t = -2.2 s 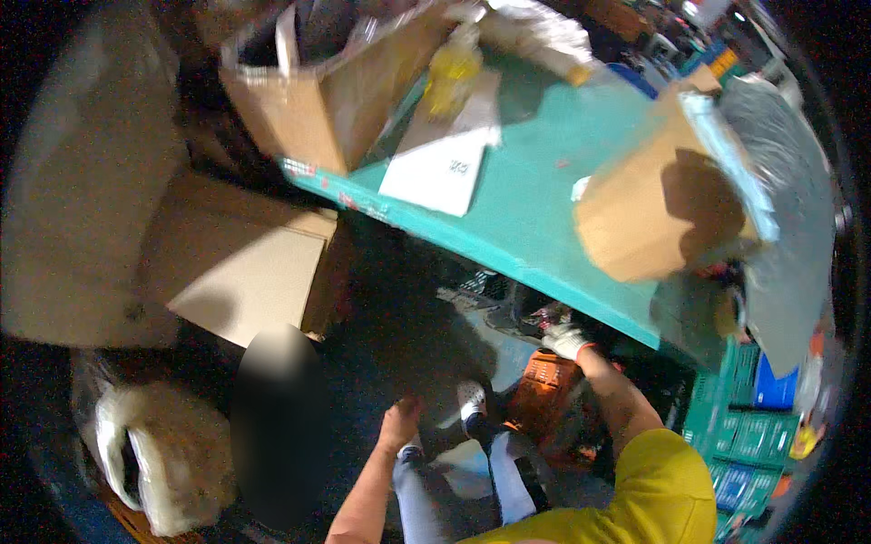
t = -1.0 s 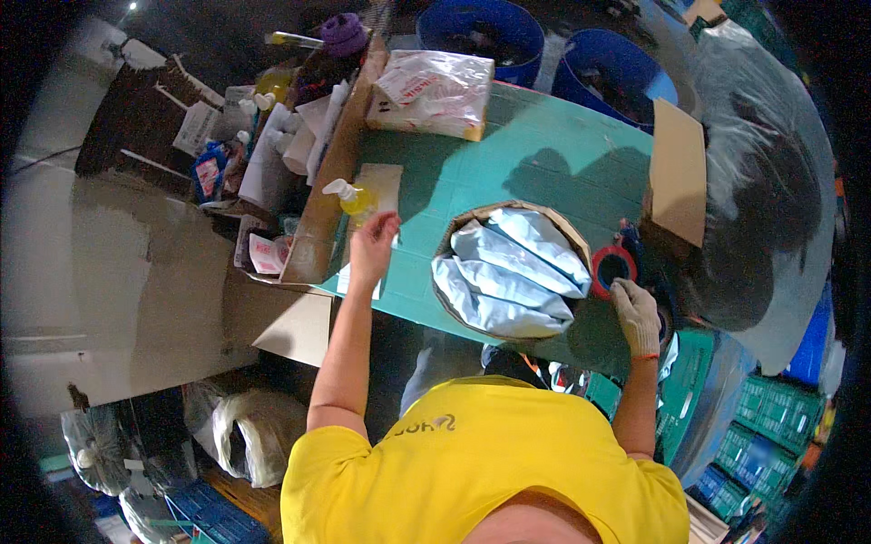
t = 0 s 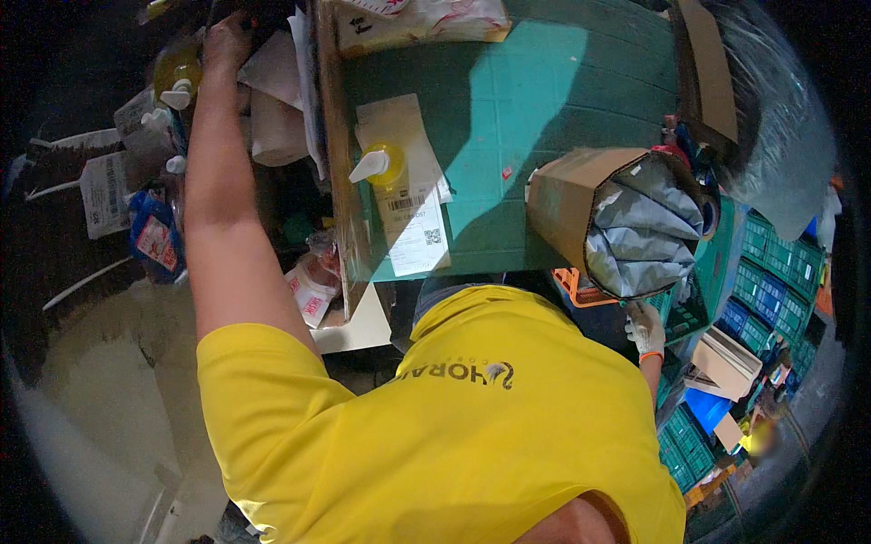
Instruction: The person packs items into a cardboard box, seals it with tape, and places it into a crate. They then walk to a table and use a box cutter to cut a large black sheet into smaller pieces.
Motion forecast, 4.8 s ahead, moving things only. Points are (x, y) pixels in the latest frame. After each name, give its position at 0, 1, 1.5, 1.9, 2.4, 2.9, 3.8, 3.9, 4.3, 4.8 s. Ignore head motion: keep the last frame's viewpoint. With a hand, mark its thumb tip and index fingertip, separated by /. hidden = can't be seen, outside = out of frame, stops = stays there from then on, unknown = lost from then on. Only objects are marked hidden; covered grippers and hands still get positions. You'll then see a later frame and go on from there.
orange and black box cutter: (246, 23) (743, 164) (736, 178) (733, 175) (756, 241) (715, 340) (584, 434) (594, 438) (684, 435) (714, 386)
left hand: (246, 25)/(241, 14) (693, 196)/(690, 143) (490, 153)/(446, 126) (482, 156)/(433, 128) (480, 154)/(432, 128) (468, 150)/(422, 124) (629, 349)/(649, 339) (615, 364)/(635, 352) (682, 363)/(689, 353) (721, 315)/(722, 301)
right hand: (637, 304)/(631, 304) (741, 169)/(710, 122) (719, 184)/(713, 165) (720, 184)/(711, 163) (741, 272)/(743, 251) (704, 356)/(701, 346) (570, 440)/(574, 438) (582, 443)/(583, 440) (679, 439)/(677, 434) (709, 390)/(709, 389)

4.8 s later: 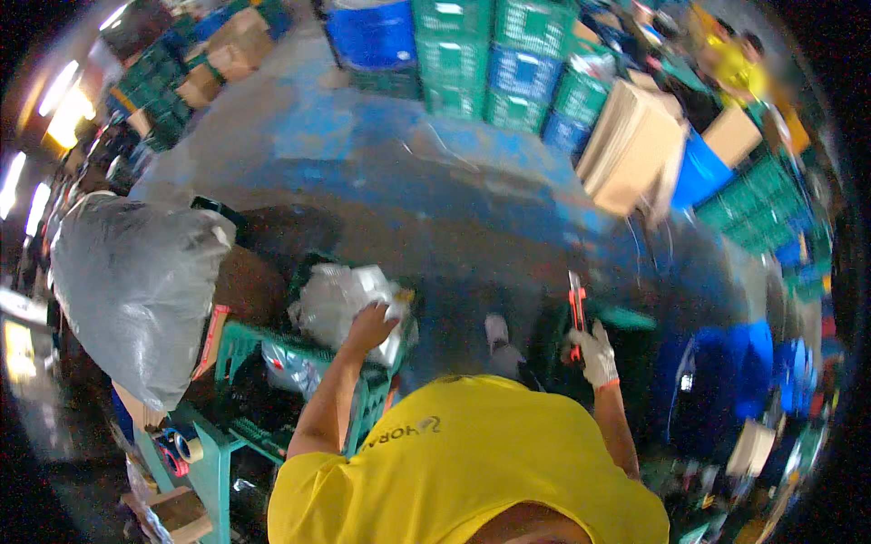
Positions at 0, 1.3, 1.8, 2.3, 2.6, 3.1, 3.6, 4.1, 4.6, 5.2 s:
orange and black box cutter: (577, 310) (307, 35) (318, 39) (314, 13) (313, 9) outside outside outside outside outside
left hand: (397, 323)/(386, 309) (270, 144)/(271, 153) (234, 69)/(233, 74) (254, 61)/(255, 65) (258, 38)/(258, 41) (279, 5)/(280, 8) outside outside/(278, 1) outside unknown
right hand: (573, 333)/(580, 324) (310, 36)/(315, 36) (315, 40)/(321, 41) (312, 15)/(316, 15) (312, 9)/(316, 9) outside outside outside outside outside

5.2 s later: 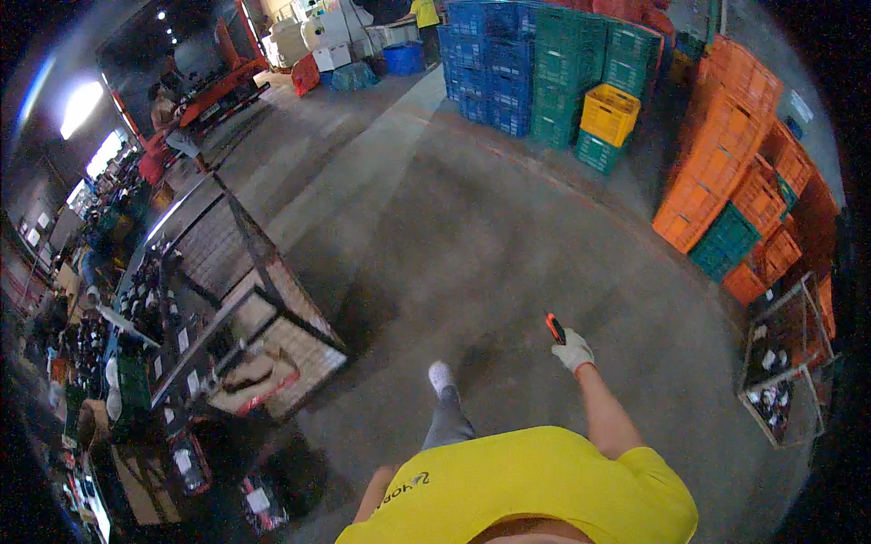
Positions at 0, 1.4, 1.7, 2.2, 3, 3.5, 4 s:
orange and black box cutter: (555, 329) hidden (451, 89) (432, 56) (454, 34) (478, 34) (476, 25)
right hand: (557, 352)/(564, 343) (456, 123)/(464, 126) (446, 89)/(453, 91) (431, 57)/(434, 58) (451, 36)/(454, 37) (473, 35)/(478, 37) (474, 26)/(475, 26)

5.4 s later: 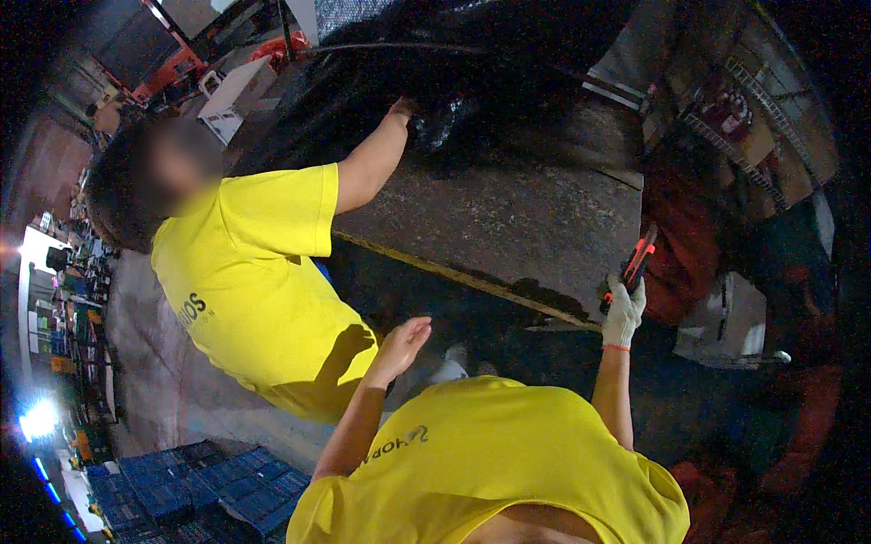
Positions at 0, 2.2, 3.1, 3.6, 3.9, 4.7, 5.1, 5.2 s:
orange and black box cutter: (636, 264) (605, 343) (613, 154) (582, 74) (639, 97) (616, 263) (635, 253) (625, 272)
large black bubble wrap sheet: (408, 95) (366, 230) (402, 169) (408, 163) (419, 204) (442, 208) (493, 217) (461, 205)
left hand: (426, 331)/(427, 322) (235, 226)/(226, 225) (293, 103)/(289, 101) (289, 94)/(282, 89) (288, 120)/(281, 108) (271, 224)/(274, 218) (298, 129)/(287, 117) (314, 139)/(305, 127)
right hand: (615, 280)/(625, 268) (584, 354)/(605, 349) (598, 156)/(620, 157) (570, 151)/(588, 139) (612, 136)/(622, 126) (603, 280)/(617, 277) (617, 271)/(628, 269) (611, 284)/(622, 280)

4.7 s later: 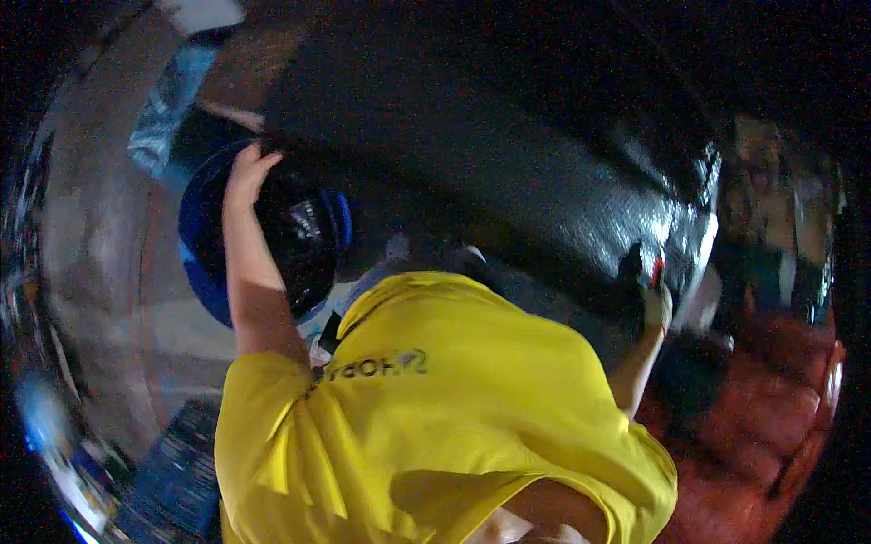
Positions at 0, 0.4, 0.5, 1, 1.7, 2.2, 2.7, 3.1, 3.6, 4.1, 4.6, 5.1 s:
orange and black box cutter: (657, 273) (673, 272) (662, 283) outside (556, 61) (739, 252) (611, 136) (503, 326) (724, 202) (704, 153) (703, 258) (706, 153)
large black bubble wrap sheet: (490, 150) (506, 152) (502, 151) (495, 122) (507, 120) (566, 55) (513, 4) (521, 10) (515, 38) (534, 42) (497, 142) (542, 67)
black bubble wrap piece: hidden hidden hidden hidden hidden (444, 201) (487, 129) (375, 180) (420, 226) hidden hidden hidden
left hand: (280, 156)/(280, 144) (361, 20)/outside (383, 41)/(363, 16) (379, 6)/outside (338, 14)/outside (287, 24)/(274, 4) (294, 2)/outside outside outside outside (305, 99)/(276, 95) outside
right hand: (647, 285)/(653, 282) (659, 282)/(662, 279) (651, 290)/(656, 286) outside (581, 84)/(575, 75) (731, 253)/(734, 249) (618, 156)/(629, 154) (515, 345)/(522, 337) (710, 205)/(711, 209) (695, 164)/(700, 167) (695, 264)/(700, 270) (687, 161)/(696, 160)

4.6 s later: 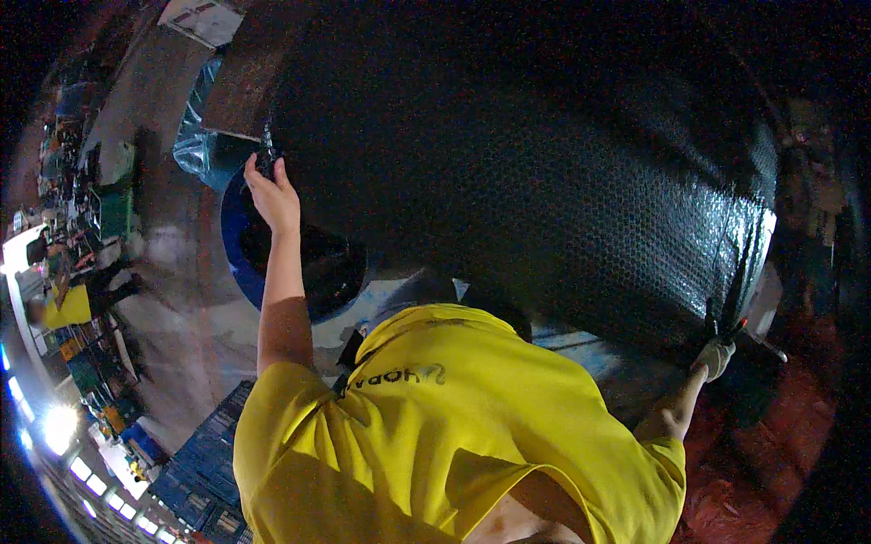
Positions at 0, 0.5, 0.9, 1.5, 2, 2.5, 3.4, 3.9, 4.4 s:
orange and black box cutter: (735, 330) (758, 218) outside outside (784, 243) (574, 266) (759, 144) (780, 206) (777, 253)
large black bubble wrap sheet: (504, 184) (551, 98) (532, 66) (555, 53) (581, 28) (582, 0) (560, 30) (569, 56) (582, 83)
black bubble wrap piece: hidden hidden hidden hidden (507, 177) (511, 150) hidden hidden hidden
left hand: (283, 157)/(255, 156) (349, 25)/(315, 8) (390, 7)/outside (352, 10)/outside (292, 18)/(273, 4) outside outside outside outside
right hand: (724, 337)/(728, 343) (733, 226)/(744, 223) outside outside (783, 236)/(786, 240) (596, 285)/(613, 270) (758, 144)/(759, 154) (771, 202)/(778, 213) (777, 241)/(782, 255)

